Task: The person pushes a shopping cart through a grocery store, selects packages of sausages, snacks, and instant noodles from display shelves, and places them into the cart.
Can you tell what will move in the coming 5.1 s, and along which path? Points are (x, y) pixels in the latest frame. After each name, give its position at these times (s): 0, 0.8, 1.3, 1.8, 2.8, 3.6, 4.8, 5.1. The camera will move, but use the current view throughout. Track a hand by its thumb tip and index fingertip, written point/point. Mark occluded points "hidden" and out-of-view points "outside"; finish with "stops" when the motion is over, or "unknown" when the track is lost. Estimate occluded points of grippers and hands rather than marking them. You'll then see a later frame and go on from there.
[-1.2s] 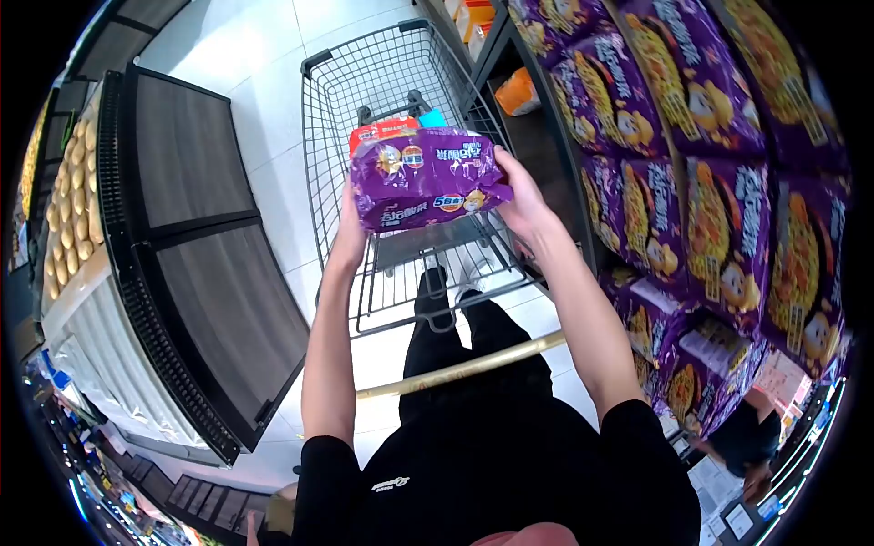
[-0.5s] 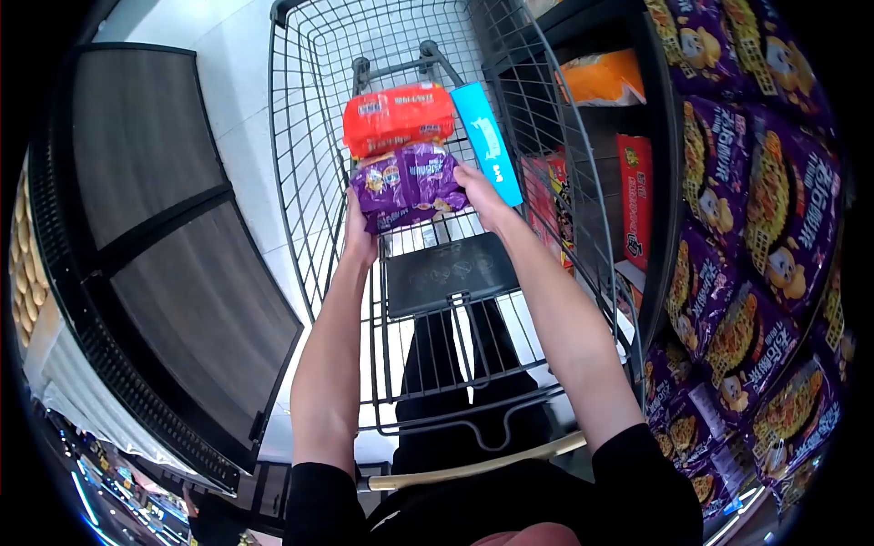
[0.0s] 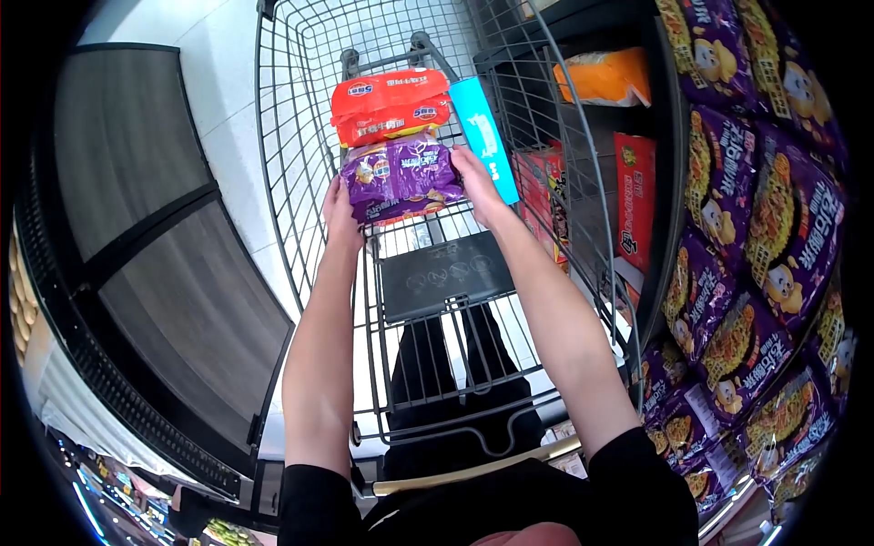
purple instant noodle multipack: (402, 177) outside stops
wire shopping cart: (426, 229) (426, 229) (481, 299) (435, 223) outside hidden hidden hidden
left hand: (341, 180)/(350, 177) (465, 442)/(451, 411) (445, 492)/(426, 482) (394, 463)/(377, 457) (168, 291)/(163, 278) unknown
right hand: (449, 156)/(451, 148) (572, 384)/(574, 352) (575, 458)/(576, 442) (581, 424)/(581, 404) (490, 81)/(512, 94) unknown

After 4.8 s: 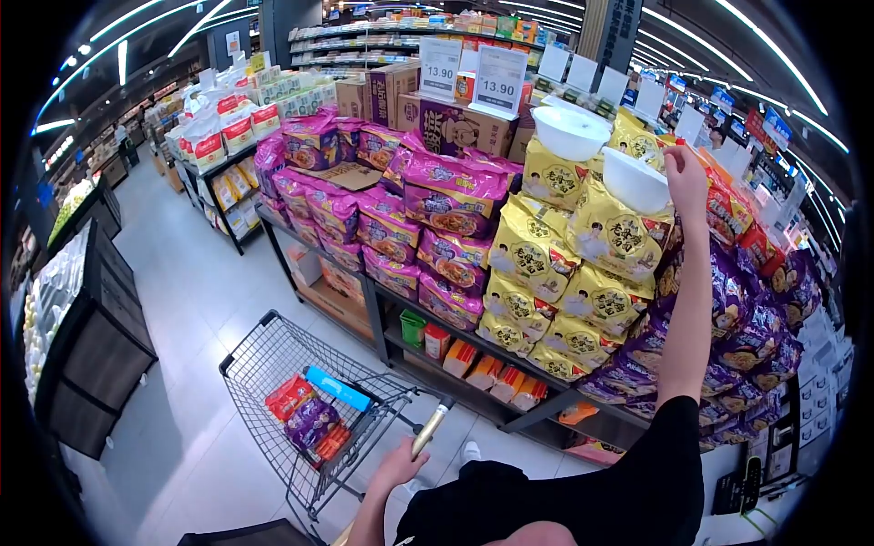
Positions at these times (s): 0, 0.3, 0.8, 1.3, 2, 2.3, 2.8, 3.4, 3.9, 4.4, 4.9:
yellow noodle multipack with white bowl attached: (624, 218) (625, 214) (647, 183) (385, 320) (328, 511) (366, 540) outside outside outside outside outside
left hand: (429, 455)/(414, 445) (426, 453)/(414, 443) (418, 435)/(412, 426) (349, 395)/(385, 373) unknown
right hand: (664, 157)/(664, 155) (641, 161)/(646, 166) (674, 85)/(672, 91) (473, 178)/(441, 184) (272, 430)/(276, 434) (310, 498)/(309, 503) outside outside unknown

